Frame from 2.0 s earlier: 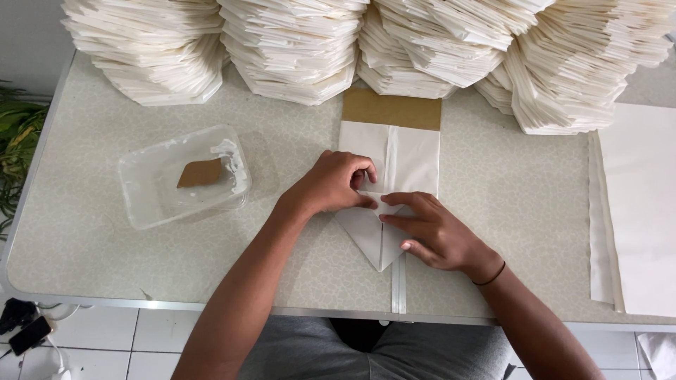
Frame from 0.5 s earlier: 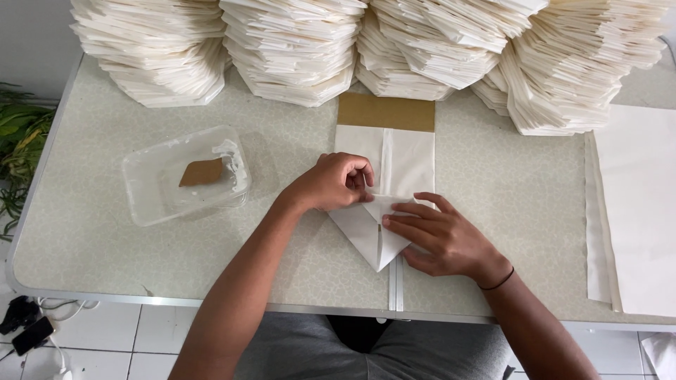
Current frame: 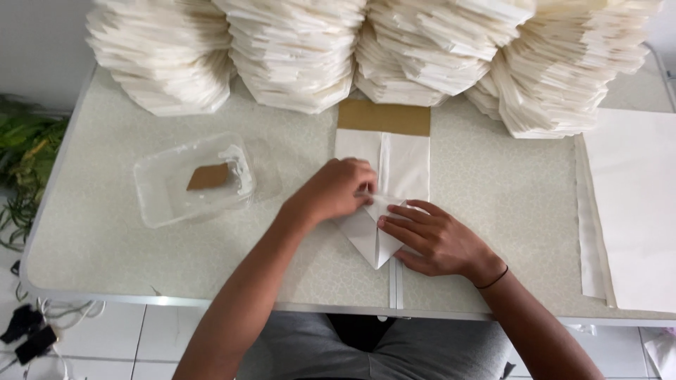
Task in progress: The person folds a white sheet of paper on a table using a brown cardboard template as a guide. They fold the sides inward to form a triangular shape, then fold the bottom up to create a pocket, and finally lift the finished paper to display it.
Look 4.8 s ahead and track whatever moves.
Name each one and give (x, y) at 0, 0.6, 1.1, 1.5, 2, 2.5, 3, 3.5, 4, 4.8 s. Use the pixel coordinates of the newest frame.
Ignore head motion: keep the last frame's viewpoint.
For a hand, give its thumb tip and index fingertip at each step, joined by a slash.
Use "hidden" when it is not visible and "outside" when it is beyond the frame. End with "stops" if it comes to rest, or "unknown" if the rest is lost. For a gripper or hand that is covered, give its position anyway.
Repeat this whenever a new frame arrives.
left hand: (369, 204)/(369, 197) (353, 251)/(367, 227) (357, 253)/(365, 236) (359, 254)/(366, 237) (367, 229)/(363, 231) (366, 221)/(362, 220) (368, 215)/(371, 188) (369, 216)/(371, 191) (369, 214)/(370, 202) (360, 245)/(367, 211)
right hand: (395, 251)/(378, 226) (402, 248)/(391, 213) (398, 256)/(381, 252) (400, 255)/(387, 247) (390, 230)/(394, 190) (385, 221)/(398, 182) (378, 217)/(413, 161) (374, 219)/(397, 144) (380, 218)/(381, 156) (372, 237)/(363, 182)

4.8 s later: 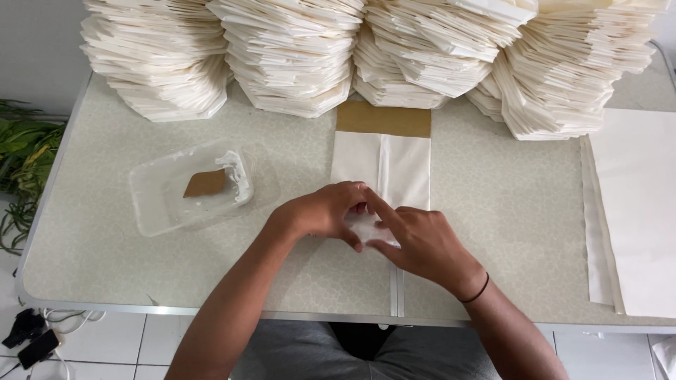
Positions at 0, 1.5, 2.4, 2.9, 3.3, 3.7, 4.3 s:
white paper bag: (382, 182) (436, 136) (374, 87) (370, 87) (365, 85) (361, 77) (392, 92)
brown cardboard template: (383, 120) (468, 25) outside outside outside outside (306, 72)
left hand: (361, 254)/(368, 218) (391, 192)/(349, 127) (378, 169)/(353, 129) (368, 161)/(348, 131) (365, 157)/(348, 132) (360, 155)/(345, 128) (313, 120)/(300, 108)
right hand: (374, 245)/(363, 189) (486, 148)/(535, 109) (399, 149)/(437, 114) (392, 152)/(427, 115) (390, 153)/(429, 119) (392, 150)/(431, 114) (448, 128)/(497, 96)

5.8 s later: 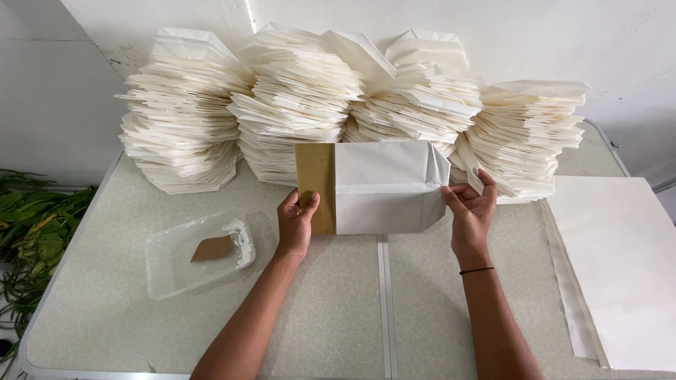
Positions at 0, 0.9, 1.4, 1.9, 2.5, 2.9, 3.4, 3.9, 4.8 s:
white paper bag: (391, 188) (476, 182) (548, 129) (433, 147) (395, 163) (386, 169) (384, 171) (385, 169) (375, 160)
brown cardboard template: (316, 188) (354, 183) (382, 234) (391, 283) stops
left hand: (320, 193)/(318, 194) (305, 189)/(305, 192) (329, 206)/(324, 195) (363, 236)/(361, 220) (348, 217)/(350, 221) (364, 232)/(361, 233) (372, 238)/(366, 232) (359, 228)/(358, 229) (365, 233)/(360, 241)
right hand: (445, 189)/(478, 171) (529, 186)/(559, 178) (531, 188)/(549, 167) (397, 215)/(418, 186) (378, 221)/(400, 193) (368, 228)/(391, 201) (367, 231)/(388, 206) (371, 230)/(395, 196) (366, 234)/(389, 197)

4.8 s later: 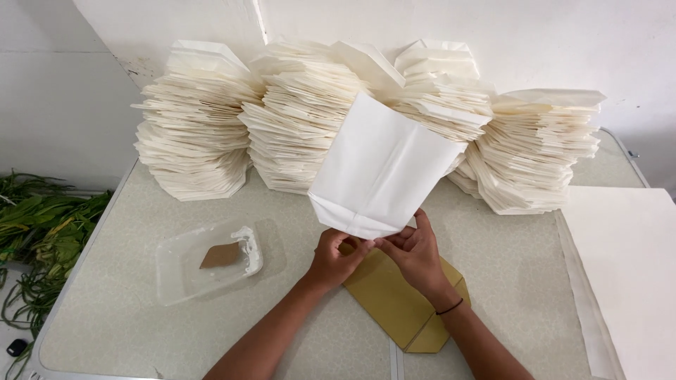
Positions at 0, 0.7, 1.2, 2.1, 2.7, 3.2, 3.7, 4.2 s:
white paper bag: (383, 169) (383, 170) (372, 181) (359, 184) (358, 190) (365, 192) (383, 201) (387, 200)
left hand: (373, 242)/(368, 250) (366, 239)/(367, 242) (370, 245)/(374, 241) (377, 248)/(374, 232) (379, 249)/(375, 227) (383, 254)/(381, 228) (389, 267)/(387, 243) (390, 264)/(387, 235)
right hand: (374, 242)/(398, 206) (389, 234)/(410, 199) (372, 247)/(383, 219) (376, 243)/(384, 214) (386, 234)/(402, 204) (399, 227)/(416, 200) (443, 211)/(456, 186) (449, 209)/(465, 184)

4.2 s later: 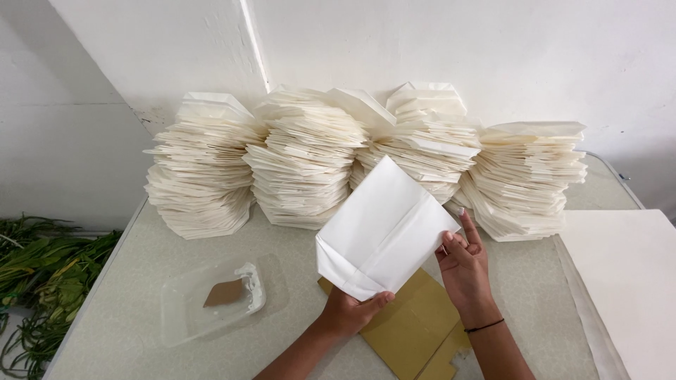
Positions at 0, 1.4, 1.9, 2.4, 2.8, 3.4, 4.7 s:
white paper bag: (386, 229) (383, 266) (379, 255) (371, 257) stops
left hand: (392, 294)/(388, 264) (346, 273)/(338, 250) (359, 275)/(359, 270) (365, 278)/(367, 274) (377, 290)/(379, 284) (374, 285)/(374, 283) (375, 288)/(370, 278)
right hand: (446, 236)/(460, 211) (414, 285)/(436, 286) (398, 267)/(415, 273) (384, 287)/(410, 286) (378, 285)/(400, 289) (378, 284)/(402, 282) (390, 274)/(410, 269)

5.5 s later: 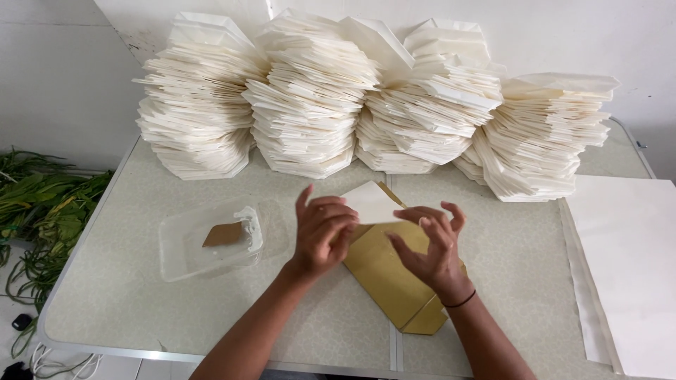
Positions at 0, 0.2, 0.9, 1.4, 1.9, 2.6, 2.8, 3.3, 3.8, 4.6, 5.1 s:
white paper bag: (368, 206) (377, 210) (364, 204) (355, 194) (377, 215) (379, 213) (380, 212) (385, 214) (382, 214) (377, 215) (372, 217)
left hand: (355, 220)/(357, 223) (375, 236)/(376, 239) (344, 211)/(346, 215) (308, 200)/(309, 200) (374, 236)/(375, 235) (368, 227)/(367, 227) (364, 223)/(362, 222) (375, 234)/(375, 234) (362, 222)/(362, 223) (350, 215)/(348, 216) (347, 227)/(344, 229)
right hand: (390, 229)/(419, 218) (379, 235)/(407, 231) (404, 213)/(418, 209) (441, 196)/(456, 192) (381, 242)/(396, 244) (397, 230)/(415, 236) (405, 225)/(431, 233) (378, 238)/(399, 240) (399, 233)/(427, 243) (410, 230)/(446, 239) (408, 224)/(428, 231)

